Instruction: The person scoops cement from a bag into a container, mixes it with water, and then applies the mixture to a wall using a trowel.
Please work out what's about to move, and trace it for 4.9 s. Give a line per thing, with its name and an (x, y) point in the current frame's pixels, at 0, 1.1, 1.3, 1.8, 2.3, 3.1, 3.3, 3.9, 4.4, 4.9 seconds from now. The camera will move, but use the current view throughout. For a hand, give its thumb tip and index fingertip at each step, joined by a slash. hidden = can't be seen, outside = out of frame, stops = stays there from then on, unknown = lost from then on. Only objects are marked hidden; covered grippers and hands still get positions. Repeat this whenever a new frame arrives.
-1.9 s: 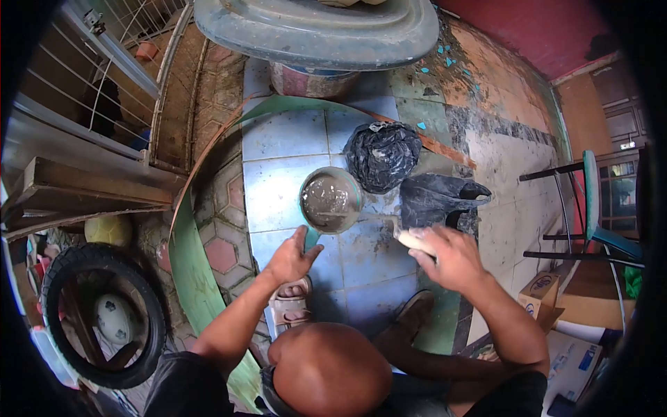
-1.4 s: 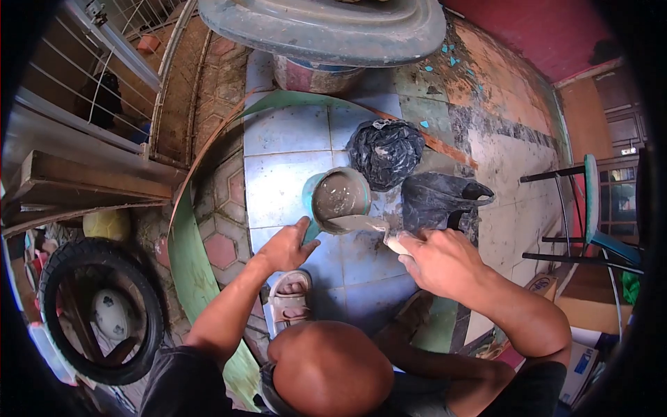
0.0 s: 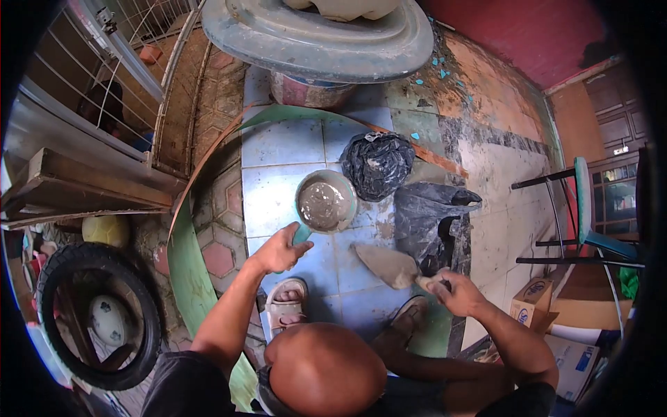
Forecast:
teal plastic dipper with handle: (325, 203) (338, 212) (326, 205) (331, 203) (328, 205) (384, 180) (441, 159) hidden hidden hidden
cement trowel with pale handle: (401, 271) (382, 232) (384, 215) (344, 210) (344, 222) (412, 181) (523, 160) hidden hidden hidden
left hand: (313, 246)/(303, 243) (337, 257)/(322, 247) (320, 247)/(307, 238) (319, 244)/(304, 235) (315, 246)/(301, 237) (368, 228)/(346, 222) (429, 223)/(395, 215) unknown
right hand: (433, 286)/(436, 287) (410, 231)/(420, 230) (419, 238)/(426, 228) (362, 238)/(356, 227) (377, 247)/(375, 239) (430, 213)/(423, 204) (549, 196)/(534, 185) unknown

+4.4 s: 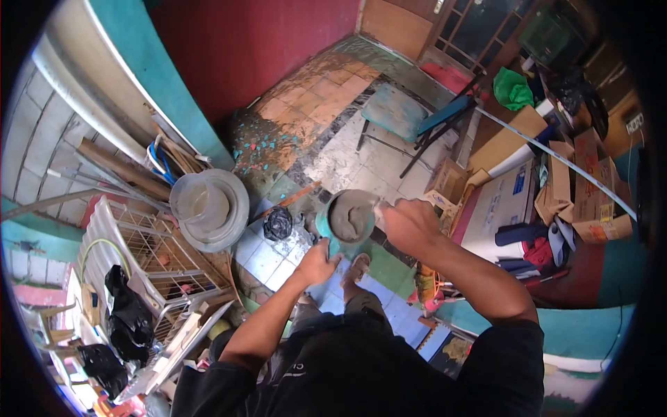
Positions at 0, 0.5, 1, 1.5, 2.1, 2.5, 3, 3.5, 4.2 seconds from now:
teal plastic dipper with handle: (349, 218) (403, 197) (436, 188) (426, 141) (407, 90) (385, 84) (364, 83) (350, 70) (332, 55)
cement trowel with pale handle: (370, 212) (429, 203) (452, 191) (457, 119) (432, 59) (389, 76) (355, 70) (344, 59) (330, 46)
left hand: (340, 259)/(327, 247) (399, 231)/(382, 222) (429, 216)/(415, 212) (420, 162)/(406, 159) (406, 106)/(399, 109) (393, 101)/(386, 105) (377, 99)/(375, 101) unknown
right hand: (385, 223)/(388, 222) (449, 214)/(448, 215) (462, 206)/(460, 203) (468, 131)/(468, 130) (441, 50)/(444, 52) (489, 99)/(484, 110) (468, 98)/(471, 96) unknown

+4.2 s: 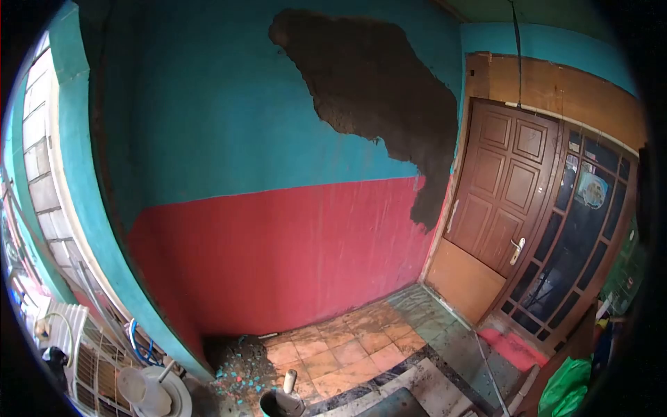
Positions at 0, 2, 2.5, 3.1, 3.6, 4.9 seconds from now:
teal plastic dipper with handle: (280, 404) hidden (323, 299) (334, 272) (328, 261) (326, 259)
cement trowel with pale handle: (288, 390) hidden (339, 271) (344, 265) (348, 262) (341, 256)

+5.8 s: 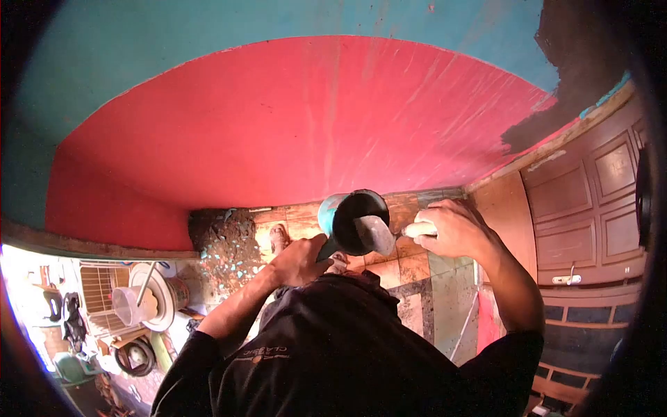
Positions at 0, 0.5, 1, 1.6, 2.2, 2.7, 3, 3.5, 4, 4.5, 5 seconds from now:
teal plastic dipper with handle: (354, 222) (350, 220) (361, 208) (349, 201) (319, 199) (326, 205) (326, 209) (322, 210) (313, 217) (317, 224) (317, 225)
cement trowel with pale handle: (388, 234) (384, 240) (393, 232) (492, 71) hidden hidden hidden hidden outside outside hidden
left hand: (330, 263)/(321, 250) (327, 259)/(318, 248) (339, 253)/(328, 249) (331, 250)/(323, 242) (299, 241)/(301, 237) (305, 251)/(310, 241) (309, 254)/(309, 245) (303, 255)/(302, 254) (301, 255)/(302, 255) (302, 264)/(303, 265) (304, 265)/(305, 263)
right hand: (421, 238)/(420, 226) (410, 255)/(412, 243) (414, 262)/(414, 252) (487, 149)/(483, 128) outside (525, 18)/(547, 4) outside outside (532, 33)/(548, 21) (494, 1)/outside outside

